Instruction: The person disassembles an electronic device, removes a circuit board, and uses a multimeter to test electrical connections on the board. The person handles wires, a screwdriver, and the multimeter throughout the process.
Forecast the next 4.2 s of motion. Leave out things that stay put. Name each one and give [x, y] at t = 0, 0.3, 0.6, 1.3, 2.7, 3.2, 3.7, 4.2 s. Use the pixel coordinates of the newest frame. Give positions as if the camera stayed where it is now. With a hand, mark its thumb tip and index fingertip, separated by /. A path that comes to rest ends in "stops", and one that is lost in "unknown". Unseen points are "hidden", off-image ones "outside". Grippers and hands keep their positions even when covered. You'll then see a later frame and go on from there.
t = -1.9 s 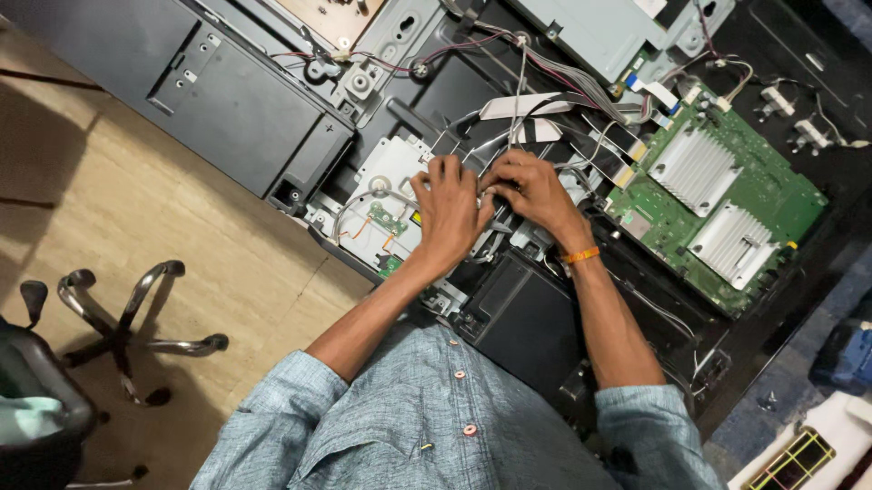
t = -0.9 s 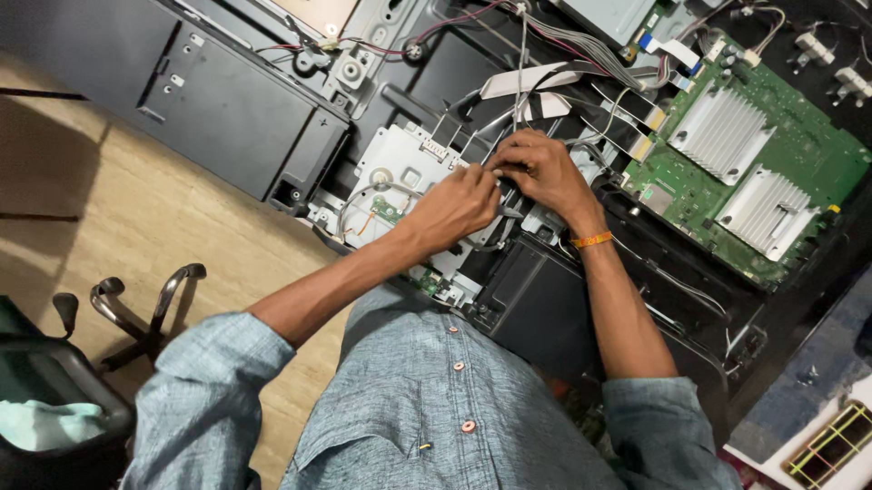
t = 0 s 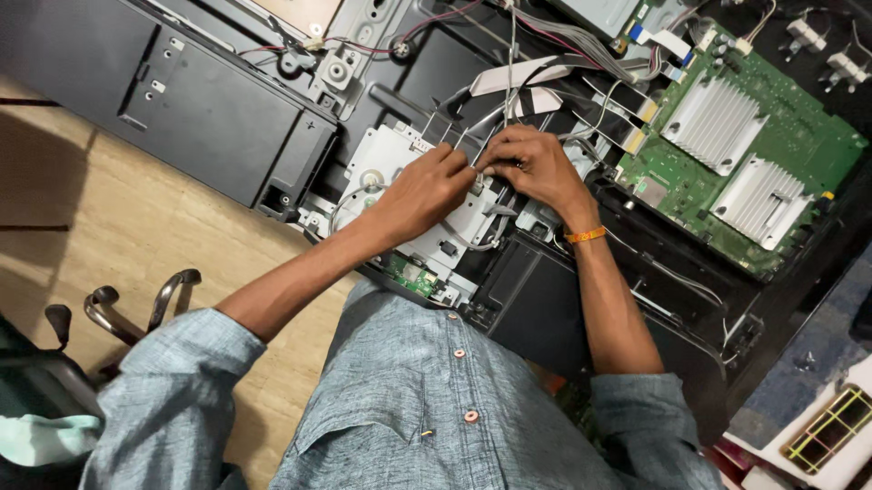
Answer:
left hand: [458, 192]/[468, 175] [458, 195]/[468, 180] [463, 195]/[469, 183] [480, 190]/[482, 180] [448, 201]/[462, 186] [455, 172]/[462, 154] [444, 189]/[448, 162] [348, 177]/[337, 161]
right hand: [489, 170]/[481, 160] [492, 170]/[483, 158] [493, 171]/[485, 158] [503, 168]/[493, 153] [482, 170]/[479, 157] [498, 169]/[484, 148] [535, 258]/[537, 253] [541, 259]/[546, 247]

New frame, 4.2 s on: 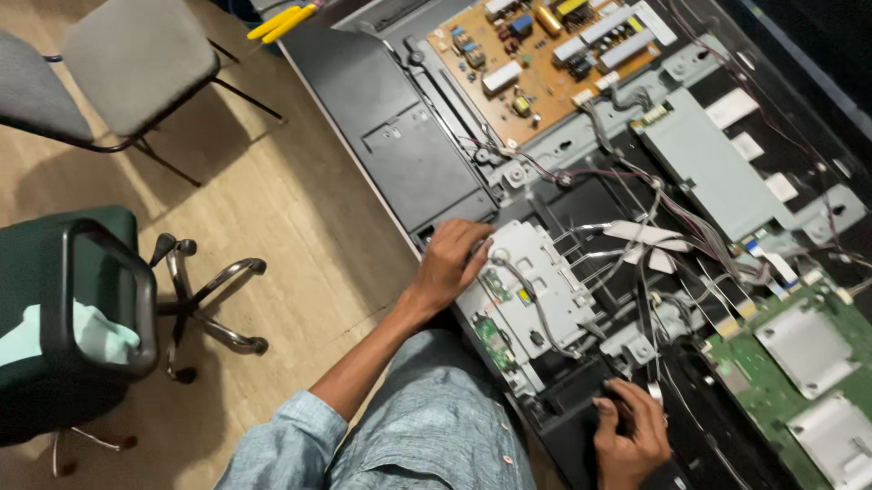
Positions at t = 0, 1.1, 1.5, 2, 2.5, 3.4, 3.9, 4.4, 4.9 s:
red-handled screwdriver: hidden outside outside [415, 127] [479, 311] [554, 362] [536, 360] [543, 364] [472, 363]
thin grey cable with white plug: [643, 259] [643, 259] [643, 259] [643, 259] [643, 259] [631, 244] [629, 244] [640, 240] [637, 242]
left hand: [489, 246]/[489, 231] [283, 13]/[260, 5] outside [381, 107]/[381, 93] [479, 276]/[494, 268] [573, 299]/[584, 285] [571, 299]/[581, 287] [585, 293]/[598, 289] [446, 319]/[468, 334]
right hand: [607, 392]/[614, 383] [526, 304]/[528, 302] [497, 272]/[499, 270] [441, 218]/[502, 209] [462, 318]/[498, 312] [544, 372]/[571, 370] [521, 366]/[552, 366] [528, 369]/[556, 370] [451, 384]/[479, 374]

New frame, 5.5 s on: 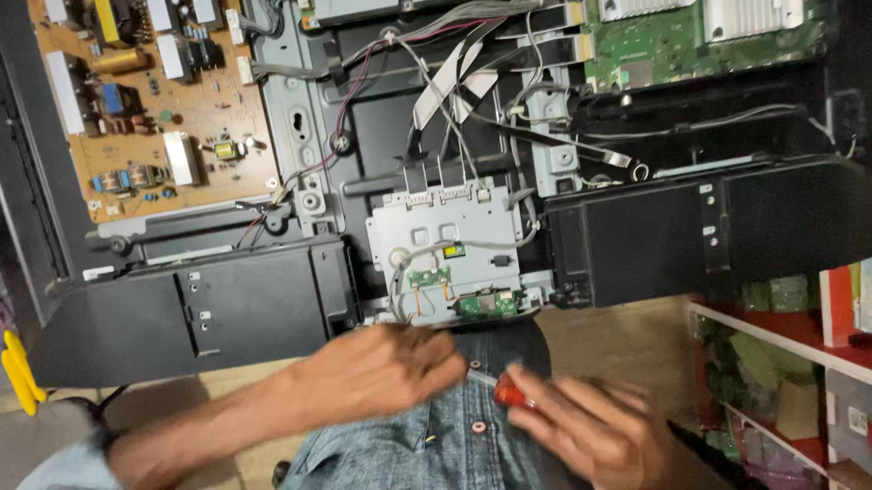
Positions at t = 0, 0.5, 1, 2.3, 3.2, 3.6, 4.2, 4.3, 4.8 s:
red-handled screwdriver: [499, 388] [475, 452] [499, 283] [462, 267] [463, 276] [486, 275] [526, 293] [528, 292] [539, 277]
left hand: [437, 374]/[434, 363] [410, 471]/[427, 445] [314, 145]/[343, 167] [416, 158]/[434, 203] [392, 124]/[416, 173] [448, 146]/[463, 180] [474, 178]/[477, 165] stops
right hand: [518, 427]/[510, 370] outside/[507, 431] [500, 311]/[509, 267] [485, 267]/[464, 276] [489, 272]/[475, 313] [508, 289]/[484, 283] [531, 317]/[540, 290] [531, 315]/[541, 288] [548, 303]/[557, 274]

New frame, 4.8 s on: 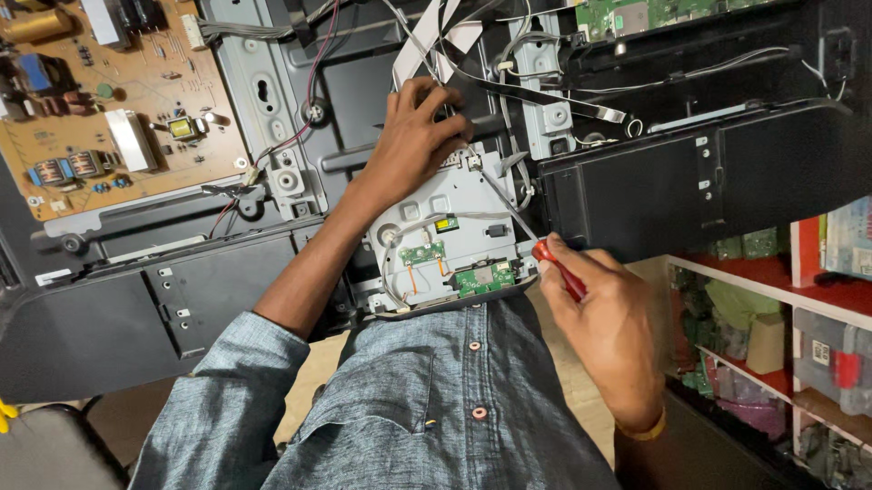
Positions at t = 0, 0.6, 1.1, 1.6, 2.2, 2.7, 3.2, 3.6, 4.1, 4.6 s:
red-handled screwdriver: [537, 245] [520, 263] [518, 263] [530, 261] [642, 180] [631, 152] [625, 171] stops
thin grey cable with white plug: [429, 65] [431, 71] [427, 70] [404, 66] [424, 70] [424, 70] [449, 57] [426, 60] [420, 39] [420, 39]
left hand: [465, 146]/[464, 135] [463, 147]/[464, 137] [460, 146]/[463, 141] [426, 100]/[434, 70] [436, 175]/[419, 156] [448, 178]/[423, 155] [445, 171]/[427, 156] [431, 167]/[423, 154] [470, 153]/[417, 158] [461, 151]/[419, 160]
right hand: [549, 271]/[556, 240] [523, 285]/[532, 256] [522, 286]/[531, 254] [538, 282]/[548, 252] [628, 202]/[646, 175] [543, 160]/[553, 135] [485, 108]/[474, 77] [474, 104]/[458, 89] [438, 136]/[417, 108] [437, 155]/[426, 115]

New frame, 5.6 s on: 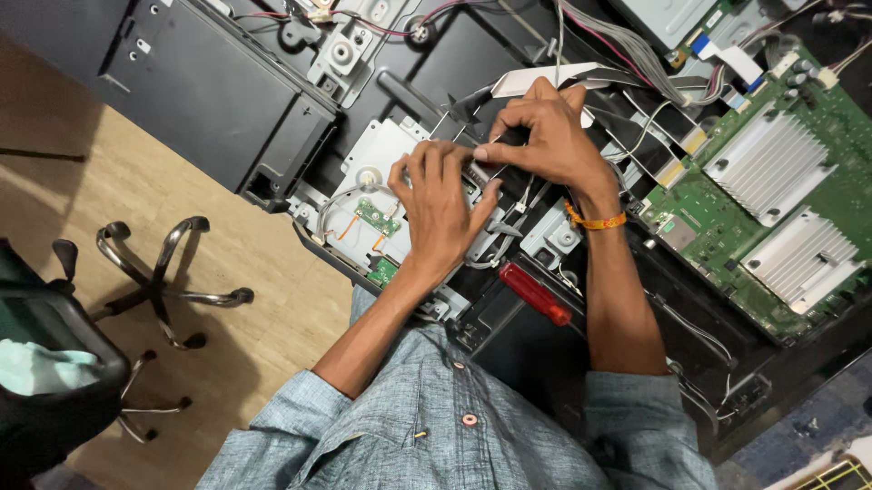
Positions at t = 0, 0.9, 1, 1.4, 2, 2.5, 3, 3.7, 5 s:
left hand: [497, 186]/[467, 152] [453, 153]/[414, 123] [454, 158]/[416, 127] [455, 153]/[418, 127] [456, 155]/[421, 130] [456, 148]/[422, 124] [453, 147]/[421, 125] [460, 146]/[426, 126] [315, 195]/[310, 191]
right hand: [480, 161]/[500, 139] [453, 144]/[441, 108] [452, 144]/[444, 109] [453, 145]/[446, 102] [431, 135]/[449, 108] [424, 129]/[446, 106] [436, 134]/[416, 108] [429, 133]/[441, 111] [509, 291]/[530, 269]

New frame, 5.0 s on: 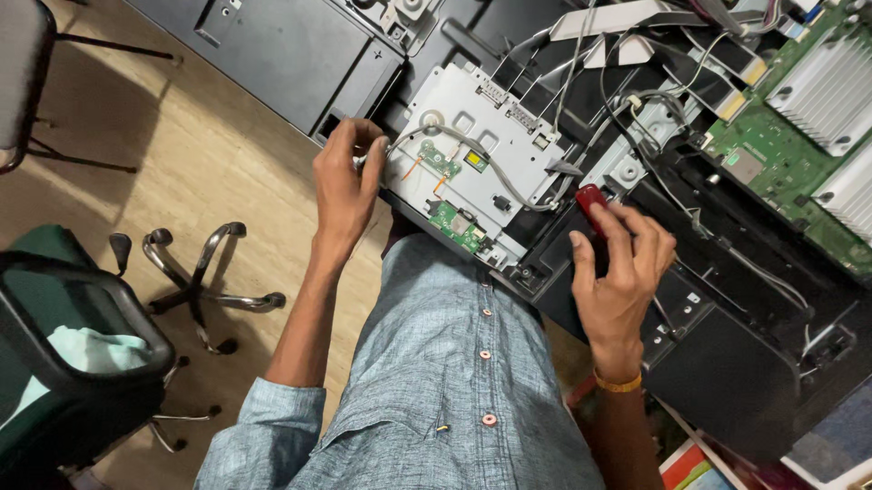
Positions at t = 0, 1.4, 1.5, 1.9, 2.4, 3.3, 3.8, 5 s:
black plastic cover strip: [429, 229] [417, 227] [417, 228] [445, 214] [417, 235] [409, 240] [416, 242] [431, 242]
left hand: [382, 139]/[377, 135] [369, 213]/[359, 191] [366, 213]/[361, 177] [383, 189]/[419, 152] [367, 212]/[386, 190] [357, 209]/[372, 190] [360, 210]/[376, 192] [367, 209]/[403, 197]
right hand: [570, 233]/[592, 206] [466, 269]/[475, 256] [468, 274]/[478, 261] [499, 267]/[509, 247] [451, 282]/[461, 269] [440, 298]/[449, 292] [448, 293]/[469, 284] [459, 279]/[475, 266]

